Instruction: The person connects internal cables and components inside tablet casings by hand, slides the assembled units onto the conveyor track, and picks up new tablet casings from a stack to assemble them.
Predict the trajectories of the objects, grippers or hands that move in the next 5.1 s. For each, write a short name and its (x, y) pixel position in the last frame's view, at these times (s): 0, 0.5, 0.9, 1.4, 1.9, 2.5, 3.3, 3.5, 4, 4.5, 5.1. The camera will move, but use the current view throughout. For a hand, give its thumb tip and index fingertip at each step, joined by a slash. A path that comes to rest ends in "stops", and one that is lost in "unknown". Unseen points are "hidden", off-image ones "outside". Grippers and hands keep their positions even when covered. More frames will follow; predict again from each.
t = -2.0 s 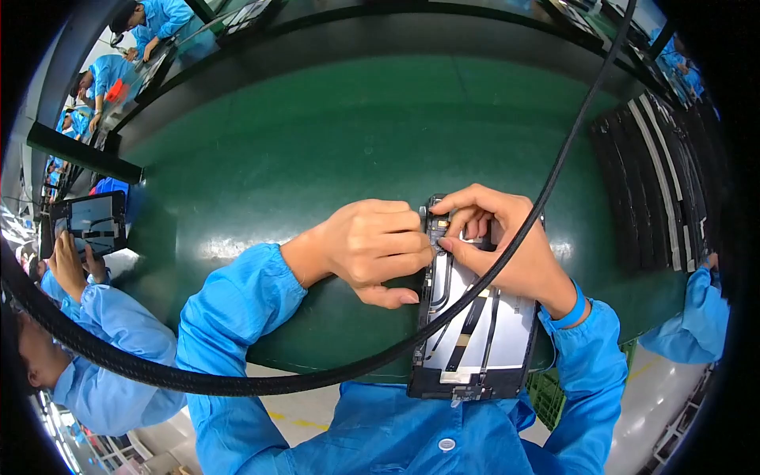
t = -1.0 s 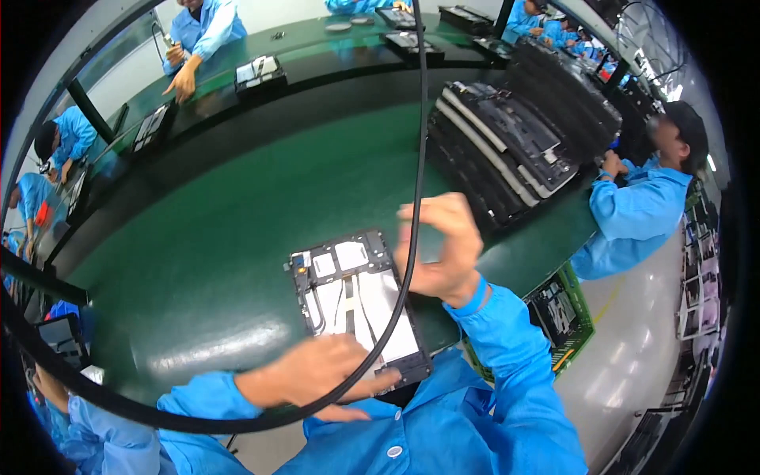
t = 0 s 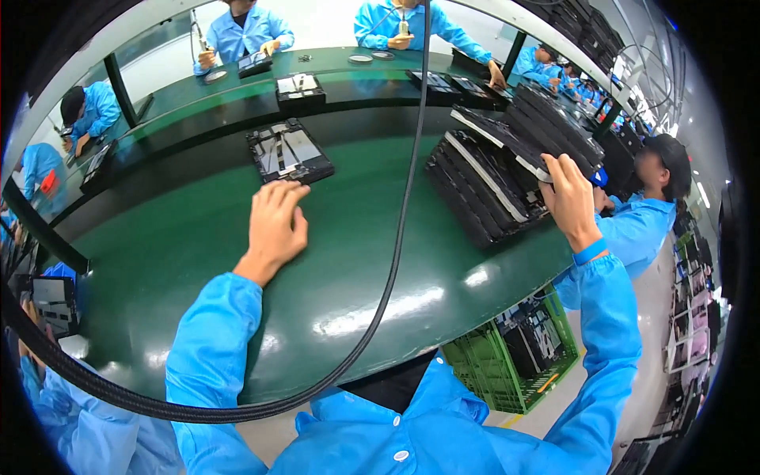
open tablet casing with exposed cables: (505, 140) (378, 262) (362, 304) (369, 307) (367, 309) stops
left hand: (295, 211)/(304, 188) (303, 254)/(297, 212) (309, 273)/(314, 242) (314, 297)/(326, 242) (317, 303)/(331, 242) (318, 298)/(332, 244) (317, 294)/(338, 245) (320, 294)/(338, 245) (312, 298)/(334, 240) (317, 301)/(338, 240) (313, 294)/(343, 237)
right hand: (545, 186)/(544, 154) (424, 305)/(397, 285) (358, 343)/(378, 329) (347, 280)/(349, 270) (341, 275)/(346, 267) (346, 285)/(346, 273) (351, 276)/(349, 268) (345, 277)/(342, 269) (350, 276)/(343, 266) (350, 278)/(344, 267) (353, 281)/(349, 271)

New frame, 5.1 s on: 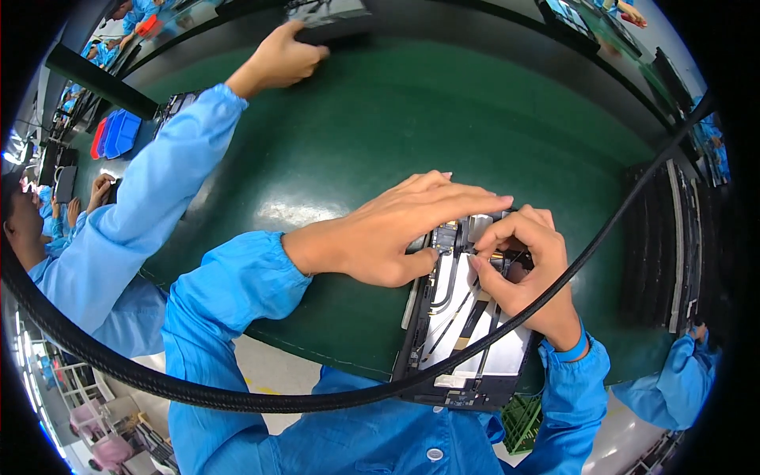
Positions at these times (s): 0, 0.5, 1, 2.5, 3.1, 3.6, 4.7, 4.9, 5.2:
left hand: (423, 251)/(505, 206) (427, 251)/(496, 189) (414, 263)/(437, 257) (465, 356)/(491, 333) (481, 319)/(512, 292) (493, 323)/(506, 302) (487, 320)/(502, 290) (491, 323)/(505, 295) (491, 323)/(502, 298)
right hand: (481, 263)/(485, 250) (476, 267)/(478, 251) (477, 270)/(489, 269) (529, 270)/(534, 235) (533, 276)/(527, 234) (530, 270)/(529, 225) (514, 252)/(518, 195) (522, 273)/(515, 205) (522, 270)/(511, 208)

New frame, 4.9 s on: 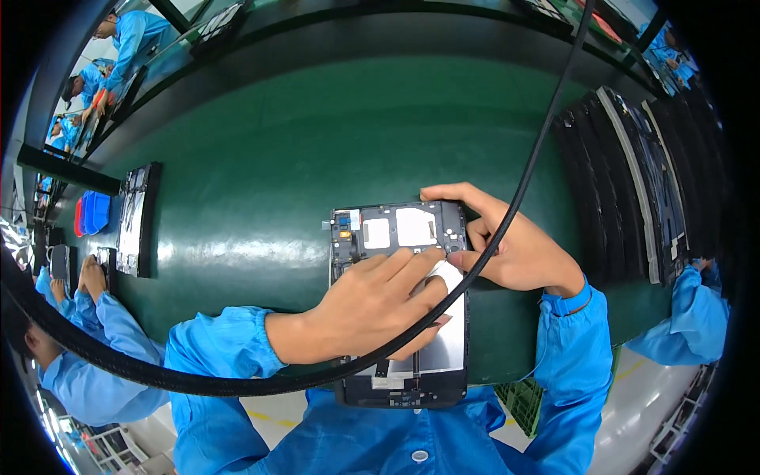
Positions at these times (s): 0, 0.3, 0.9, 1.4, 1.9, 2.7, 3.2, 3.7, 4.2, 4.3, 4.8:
open tablet casing with exposed cables: (399, 303) (386, 301) (379, 319) (310, 351) (310, 333) (308, 329) (304, 326) (320, 319) (325, 305) (325, 302) (323, 312)
left hand: (433, 318)/(433, 289) (433, 318)/(431, 292) (427, 307)/(428, 274) (333, 335)/(345, 328) (348, 367)/(342, 348) (349, 349)/(335, 329) (348, 337)/(331, 319) (350, 336)/(337, 312) (346, 320)/(330, 290) (344, 312)/(329, 282) (344, 297)/(337, 266)
right hand: (455, 262)/(430, 196) (453, 258)/(427, 200) (458, 253)/(432, 175) (401, 329)/(389, 314) (393, 309)/(389, 299) (377, 294)/(366, 285) (375, 284)/(365, 277) (370, 272)/(361, 265) (367, 257)/(348, 247) (365, 255)/(350, 242) (369, 253)/(349, 219)

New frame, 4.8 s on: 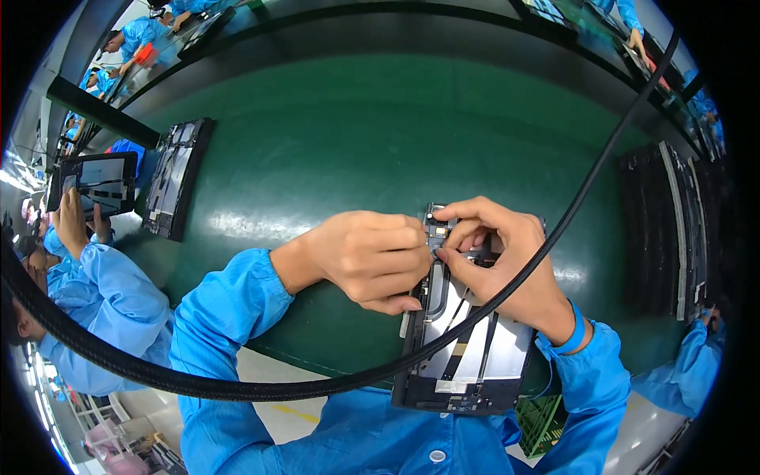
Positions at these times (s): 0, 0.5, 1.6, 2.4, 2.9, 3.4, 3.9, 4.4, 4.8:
open tablet casing with exposed cables: (473, 311) (463, 322) (516, 347) (446, 52) (425, 51) stops
open tablet casing with exposed cables: (685, 228) (685, 228) (685, 228) (692, 216) (702, 195) (491, 300) (486, 310) (484, 320) (484, 319)
left hand: (417, 295)/(416, 262) (412, 291)/(427, 258) (405, 292)/(420, 266) (430, 112)/(457, 95) (414, 186)/(452, 171) (441, 232)/(474, 179) (434, 265)/(479, 182) (429, 274)/(498, 211) (431, 266)/(501, 206)
right hand: (451, 254)/(439, 216) (449, 251)/(443, 212) (469, 243)/(477, 175) (683, 292)/(707, 263) (689, 313)/(721, 266) (442, 380)/(461, 355) (487, 230)/(489, 207) (502, 262)/(506, 253) (500, 274)/(512, 268)

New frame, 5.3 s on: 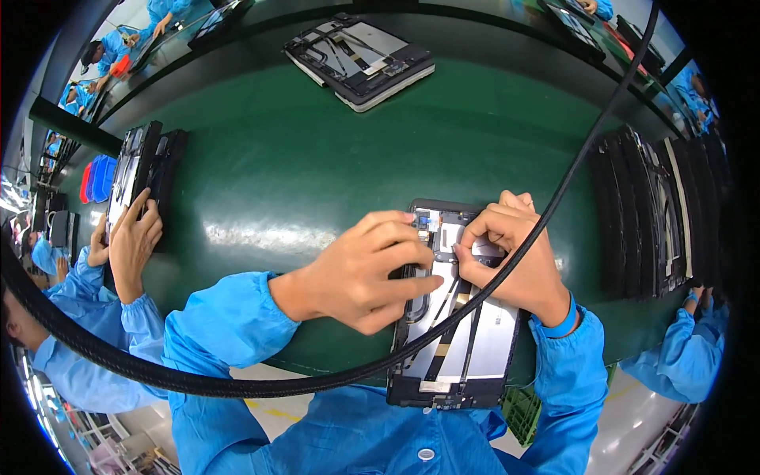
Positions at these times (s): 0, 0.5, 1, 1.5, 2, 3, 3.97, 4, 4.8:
left hand: (394, 297)/(430, 282) (420, 353)/(458, 344) (392, 296)/(415, 273) (397, 292)/(414, 266) (414, 292)/(417, 265) (472, 333)/(497, 300) (469, 329)/(490, 292) (468, 327)/(489, 290) (475, 331)/(497, 290)
right hand: (465, 256)/(475, 252) (468, 268)/(480, 260) (471, 289)/(480, 278) (470, 292)/(475, 281) (498, 278)/(504, 271) (515, 276)/(521, 267) (491, 246)/(492, 234) (491, 247)/(492, 235) (509, 275)/(498, 204)

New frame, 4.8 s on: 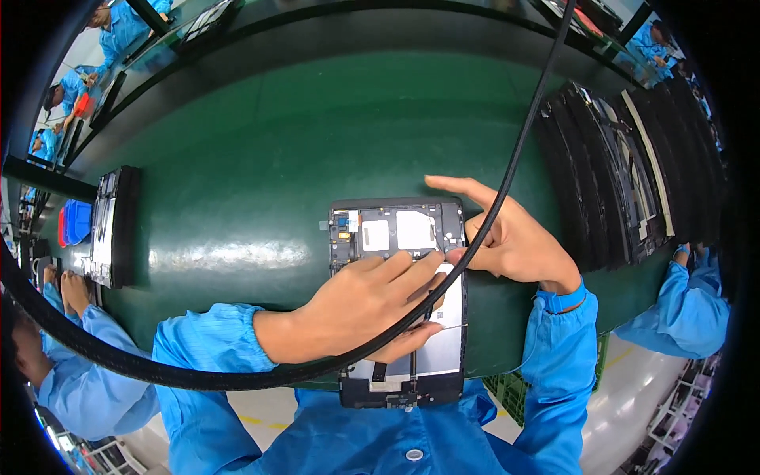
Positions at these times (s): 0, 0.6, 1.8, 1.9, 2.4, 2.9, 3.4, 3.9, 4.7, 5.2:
left hand: (425, 325)/(441, 281) (390, 291)/(398, 246) (349, 379)/(334, 358) (350, 379)/(335, 357) (350, 365)/(334, 341) (342, 345)/(334, 317) (338, 339)/(338, 319) (345, 331)/(339, 307) (339, 288)/(335, 267) (335, 291)/(342, 263)
right hand: (452, 262)/(432, 191) (457, 257)/(438, 188) (387, 318)/(388, 314) (385, 316)/(387, 310) (373, 313)/(375, 300) (374, 305)/(372, 296) (354, 265)/(358, 258) (358, 264)/(359, 257) (360, 255)/(349, 242) (370, 256)/(347, 237)

